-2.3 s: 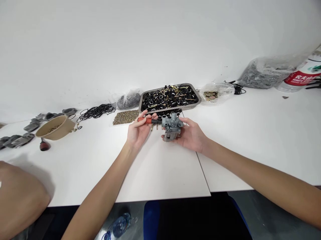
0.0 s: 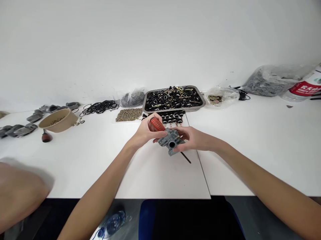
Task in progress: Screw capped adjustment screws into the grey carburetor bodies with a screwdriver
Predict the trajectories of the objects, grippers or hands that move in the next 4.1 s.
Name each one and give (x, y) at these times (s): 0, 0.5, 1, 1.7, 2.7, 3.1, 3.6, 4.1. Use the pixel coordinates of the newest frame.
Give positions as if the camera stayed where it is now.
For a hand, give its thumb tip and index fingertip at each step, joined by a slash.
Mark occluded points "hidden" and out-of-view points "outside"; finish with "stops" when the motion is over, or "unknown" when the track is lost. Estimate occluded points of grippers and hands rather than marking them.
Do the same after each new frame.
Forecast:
grey carburetor body: (171, 141) (170, 140) (168, 143) (168, 141) (175, 146) stops
red-handled screwdriver: (161, 131) (161, 128) (142, 119) (129, 117) (140, 116) (153, 120) (166, 128) (165, 132)
left hand: (168, 134)/(161, 123) (166, 129)/(161, 123) (136, 105)/(137, 110) (120, 107)/(124, 110) (134, 110)/(135, 111) (148, 114)/(147, 114) (162, 126)/(160, 124) (163, 135)/(164, 133)
right hand: (173, 149)/(164, 135) (170, 147)/(164, 131) (167, 154)/(162, 132) (171, 155)/(165, 133) (183, 163)/(165, 133) (178, 145)/(168, 130) (209, 76)/(200, 69) (223, 53)/(216, 50)

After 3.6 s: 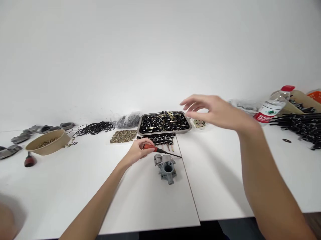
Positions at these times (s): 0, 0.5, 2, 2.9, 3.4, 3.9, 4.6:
red-handled screwdriver: (159, 150) (158, 154) (156, 156) stops
black-capped brass screw: hidden hidden (178, 140) (162, 135) (152, 139) stops
left hand: (156, 148)/(154, 146) (156, 157)/(157, 155) (154, 159)/(158, 156) (152, 143)/(151, 136) (152, 143)/(150, 138) (149, 140)/(145, 136) (149, 139)/(144, 137)
right hand: (186, 115)/(181, 109) (194, 101)/(191, 97) (183, 141)/(179, 137) (168, 131)/(169, 135) (156, 137)/(153, 138) (167, 166)/(155, 148) (169, 168)/(156, 150)

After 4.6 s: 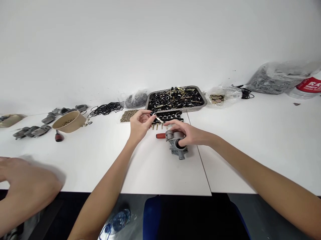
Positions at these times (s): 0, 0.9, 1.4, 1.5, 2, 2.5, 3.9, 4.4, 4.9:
grey carburetor body: (177, 144) (175, 129) (175, 128) (175, 128) (176, 128) (176, 128) (177, 128) (177, 130) (178, 136)
black-capped brass screw: (157, 118) (160, 119) (162, 121) (162, 121) (163, 121) (165, 123) (169, 124) (169, 128) (170, 135)
left hand: (156, 116)/(151, 114) (158, 117)/(154, 115) (160, 118)/(155, 116) (160, 118)/(156, 116) (161, 118)/(156, 117) (167, 122)/(161, 121) (167, 124)/(168, 124) (168, 130)/(168, 127) (169, 137)/(167, 133)
right hand: (179, 144)/(164, 127) (175, 128)/(176, 110) (175, 129)/(175, 111) (175, 129)/(175, 111) (175, 129)/(175, 111) (175, 128)/(176, 111) (178, 127)/(177, 111) (180, 129)/(176, 112) (181, 136)/(172, 117)

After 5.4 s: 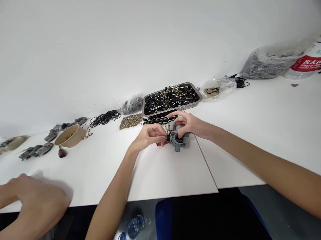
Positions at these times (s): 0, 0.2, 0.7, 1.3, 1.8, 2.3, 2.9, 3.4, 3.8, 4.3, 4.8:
grey carburetor body: (177, 136) (177, 136) (178, 137) (180, 149) (181, 151) (179, 149) (179, 149) (179, 149) (180, 152) (184, 154) (184, 153)
red-handled screwdriver: (162, 143) (162, 143) (162, 143) (162, 143) (162, 143) (165, 146) (161, 139) (162, 140) (162, 140) (159, 143) (157, 140)
black-capped brass screw: (169, 137) (168, 137) (169, 139) (173, 154) (173, 156) (170, 154) (170, 154) (170, 154) (172, 156) (178, 161) (179, 159)
left hand: (166, 138)/(164, 135) (166, 138)/(164, 135) (167, 140)/(164, 136) (166, 145)/(159, 142) (162, 137)/(160, 137) (168, 150)/(163, 145) (166, 141)/(165, 139) (165, 141)/(163, 138) (163, 141)/(163, 139) (159, 144)/(159, 141) (154, 140)/(153, 137)
right hand: (179, 136)/(168, 118) (178, 136)/(168, 118) (178, 138)/(167, 118) (182, 150)/(163, 131) (183, 151)/(164, 138) (179, 117)/(175, 117) (178, 117)/(176, 120) (179, 144)/(169, 134) (183, 150)/(166, 137) (188, 152)/(166, 137) (189, 151)/(165, 138)

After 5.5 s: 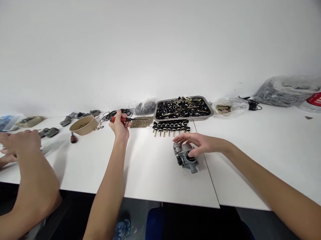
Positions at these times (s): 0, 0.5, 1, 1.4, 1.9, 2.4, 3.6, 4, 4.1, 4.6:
red-handled screwdriver: (127, 120) (131, 123) (129, 123) (129, 124) (129, 124) stops
left hand: (121, 109)/(123, 118) (125, 115)/(124, 121) (123, 117)/(121, 122) (123, 117)/(121, 122) (124, 117)/(122, 122) stops
right hand: (189, 155)/(174, 141) (243, 74)/(239, 72) (247, 88)/(241, 86) (230, 104)/(228, 102) (222, 111)/(225, 110) (223, 113)/(225, 112) (229, 117)/(224, 114) (227, 115)/(223, 113) (227, 114)/(224, 112) (222, 116)/(222, 115)

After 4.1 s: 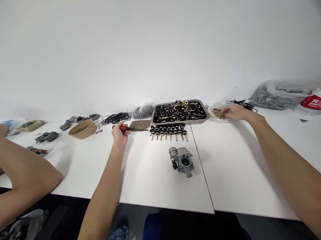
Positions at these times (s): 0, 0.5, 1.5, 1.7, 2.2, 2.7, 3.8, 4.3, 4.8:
small brass disc: hidden hidden (213, 103) (215, 103) (220, 110) (219, 112) (218, 115) (208, 106) (187, 144)
right hand: (224, 116)/(221, 115) (219, 118)/(219, 118) (213, 103)/(217, 104) (215, 103)/(219, 104) (222, 114)/(220, 112) (222, 114)/(220, 114) (221, 117)/(220, 117) (210, 106)/(211, 106) (188, 146)/(188, 143)

